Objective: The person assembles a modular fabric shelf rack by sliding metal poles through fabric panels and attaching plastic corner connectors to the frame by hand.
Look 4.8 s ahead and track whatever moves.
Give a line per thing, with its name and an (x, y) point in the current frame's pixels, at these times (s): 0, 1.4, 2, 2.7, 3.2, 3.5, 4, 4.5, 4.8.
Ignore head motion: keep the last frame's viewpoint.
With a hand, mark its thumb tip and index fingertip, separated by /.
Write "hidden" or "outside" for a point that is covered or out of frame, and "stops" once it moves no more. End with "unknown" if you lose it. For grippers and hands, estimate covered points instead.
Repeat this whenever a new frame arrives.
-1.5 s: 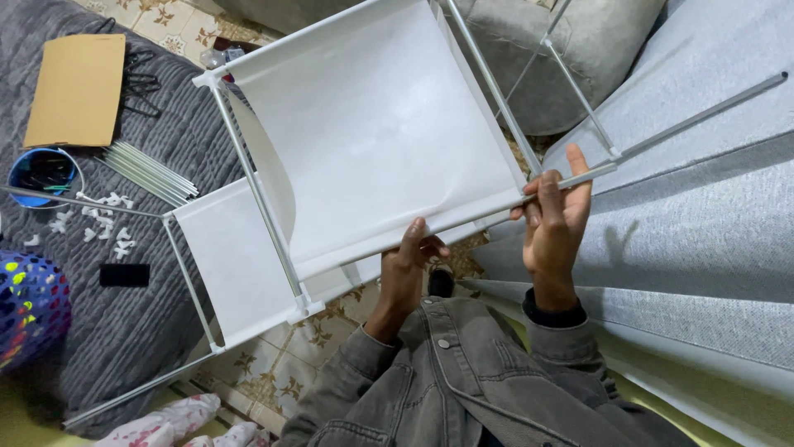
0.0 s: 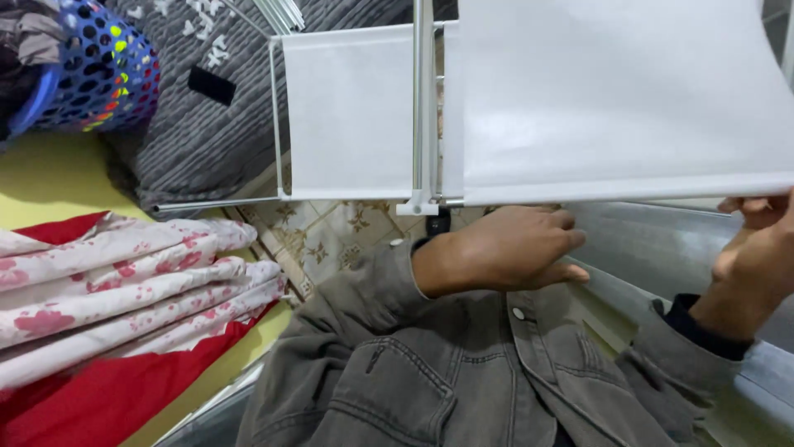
white fabric shelf rack with metal frame: (521, 112) (536, 148) (504, 136) (505, 143) (507, 139) (505, 137) (507, 120) (519, 96) (547, 92)
left hand: (589, 281)/(576, 246) (451, 224)/(441, 213) (448, 225)/(430, 211) (449, 230)/(432, 213) (453, 226)/(432, 212) (457, 235)/(425, 211) (449, 233)/(421, 202) (612, 291)/(607, 269) (734, 246)/(784, 220)
right hand: outside/(752, 207) (789, 213)/(786, 191) (766, 244)/(728, 239) (779, 253)/(742, 260) (792, 248)/(746, 250) (780, 221)/(738, 243) (766, 209)/(750, 195) (783, 222)/(791, 192) (759, 231)/outside

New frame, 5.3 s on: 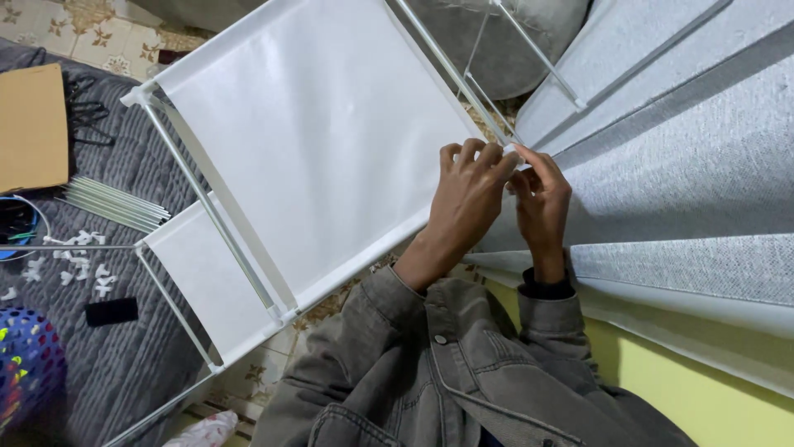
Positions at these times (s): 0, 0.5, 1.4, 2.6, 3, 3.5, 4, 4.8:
white fabric shelf rack with metal frame: (304, 168) (304, 165) (306, 165) (303, 187) (333, 195) (338, 211) (342, 208) (318, 189)
left hand: (498, 173)/(513, 159) (500, 172)/(509, 162) (504, 179)/(504, 166) (492, 214)/(489, 193) (306, 227)/(300, 216) (240, 242)/(211, 222) (237, 250)/(212, 233) (230, 233)/(225, 214)
right hand: (512, 170)/(516, 145) (520, 162)/(520, 142) (518, 160)/(520, 143) (517, 167)/(517, 144) (531, 129)/(524, 124) (543, 128)/(520, 137) (551, 125)/(537, 144) (481, 116)/(480, 102)

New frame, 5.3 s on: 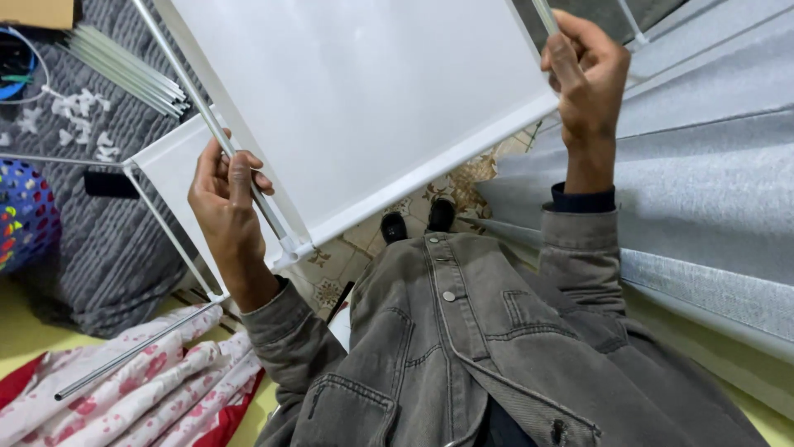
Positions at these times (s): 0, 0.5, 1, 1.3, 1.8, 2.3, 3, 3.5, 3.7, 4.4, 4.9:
white fabric shelf rack with metal frame: (347, 124) (336, 122) (360, 99) (368, 80) (353, 53) (385, 87) (376, 85) (359, 65) (351, 65) (323, 109) (323, 109)
left hand: (242, 151)/(228, 127) (221, 132)/(208, 107) (246, 138)/(211, 109) (243, 115)/(227, 91) (244, 81)/(234, 70) (241, 110)/(220, 81) (192, 122)/(189, 95) (176, 120)/(171, 93) (169, 124)/(166, 97) (64, 255)/(43, 204) outside
right hand: (552, 36)/(552, 13) outside (458, 39)/(466, 23) (325, 106)/(327, 101) (195, 198)/(180, 191) (212, 200)/(199, 187) (214, 193)/(202, 178) (218, 183)/(207, 168) (217, 186)/(199, 169) (115, 275)/(98, 235) (3, 352)/outside

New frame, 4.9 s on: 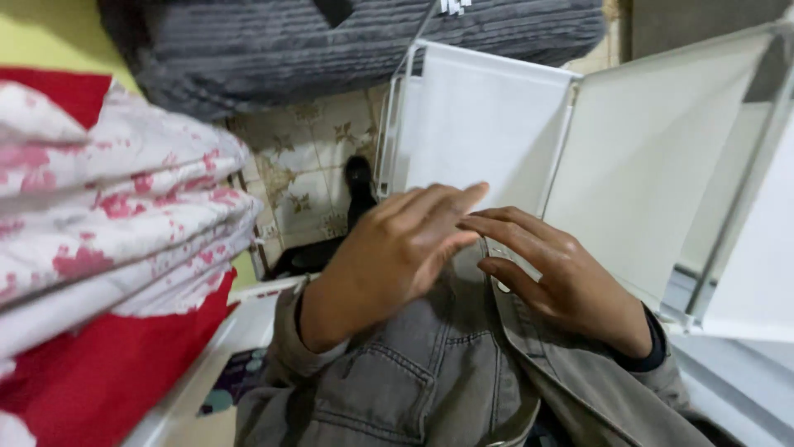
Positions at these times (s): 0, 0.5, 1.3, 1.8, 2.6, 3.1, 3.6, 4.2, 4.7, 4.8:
white fabric shelf rack with metal frame: (595, 180) (569, 167) (564, 156) (556, 171) (519, 156) (522, 153) (538, 159) (529, 214) (531, 220) (531, 222)
left hand: (477, 241)/(486, 185) (410, 312)/(424, 292) (428, 268)/(445, 260) (410, 276)/(424, 274) (406, 305)/(416, 300) (440, 62)/(451, 44) (458, 14)/outside (441, 141)/(450, 143) (421, 175)/(437, 173) (422, 164)/(438, 161)
right hand: (483, 271)/(465, 220) (449, 264)/(433, 243) (444, 244)/(429, 209) (480, 234)/(486, 192) (495, 297)/(498, 277) (394, 267)/(433, 250) (410, 249)/(405, 242) (442, 335)/(450, 356) (439, 259)/(452, 268) (434, 245)/(431, 237)

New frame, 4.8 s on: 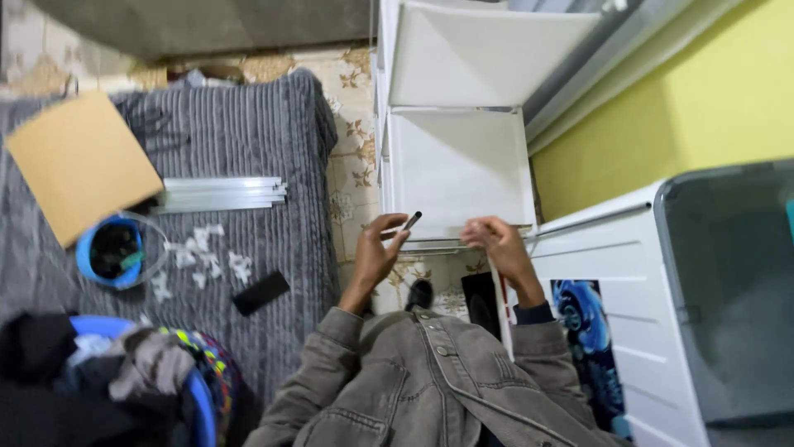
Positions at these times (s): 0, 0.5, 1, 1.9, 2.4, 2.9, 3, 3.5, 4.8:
white fabric shelf rack with metal frame: (459, 130) (469, 143) (455, 164) stops
loose silver metal pole: hidden hidden hidden (264, 206) (219, 204) (226, 216) stops
white plastic corner connector: (236, 260) (236, 260) (236, 260) (236, 260) (236, 260) (236, 260) (236, 260) (236, 260) (228, 288)
left hand: (407, 229)/(405, 216) (375, 256)/(372, 250) (319, 260)/(321, 255) (259, 204)/(265, 204) (260, 206)/(265, 205) (263, 231)/(259, 226) (257, 238)/(255, 236) (243, 252)/(226, 252) (223, 274)/(209, 279)
right hand: (474, 222)/(467, 223) (389, 277)/(379, 271) (322, 261)/(315, 257) (304, 220)/(307, 225) (301, 215)/(305, 224) (300, 219)/(304, 227) (297, 221)/(301, 229) (295, 234)/(299, 241) (278, 241)/(281, 246)

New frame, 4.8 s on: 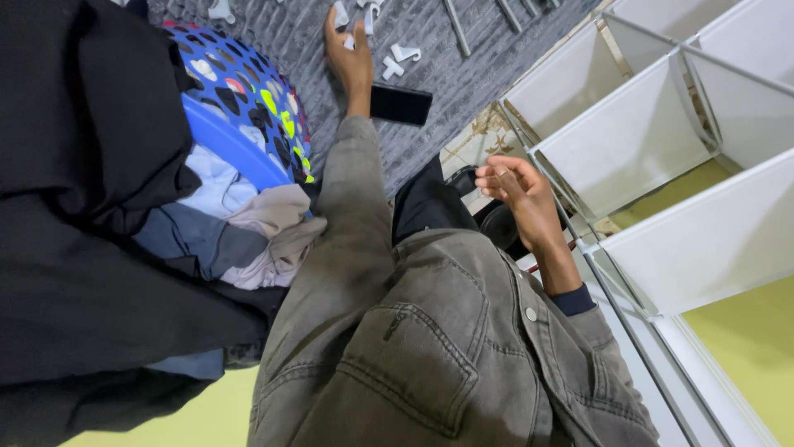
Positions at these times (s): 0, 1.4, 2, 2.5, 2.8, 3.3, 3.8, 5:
white fabric shelf rack with metal frame: (670, 155) (670, 155) (670, 155) (772, 175) (780, 158) (764, 174) stops
white plastic corner connector: (350, 43) outside outside outside outside outside outside outside
white plastic corner connector: (340, 15) (686, 440) outside outside outside outside outside outside
left hand: (360, 22)/(335, 6) (689, 421)/(644, 399) outside outside/(724, 437) (746, 428)/(733, 406) outside outside outside
right hand: (501, 167)/(490, 160) outside outside outside outside outside outside outside

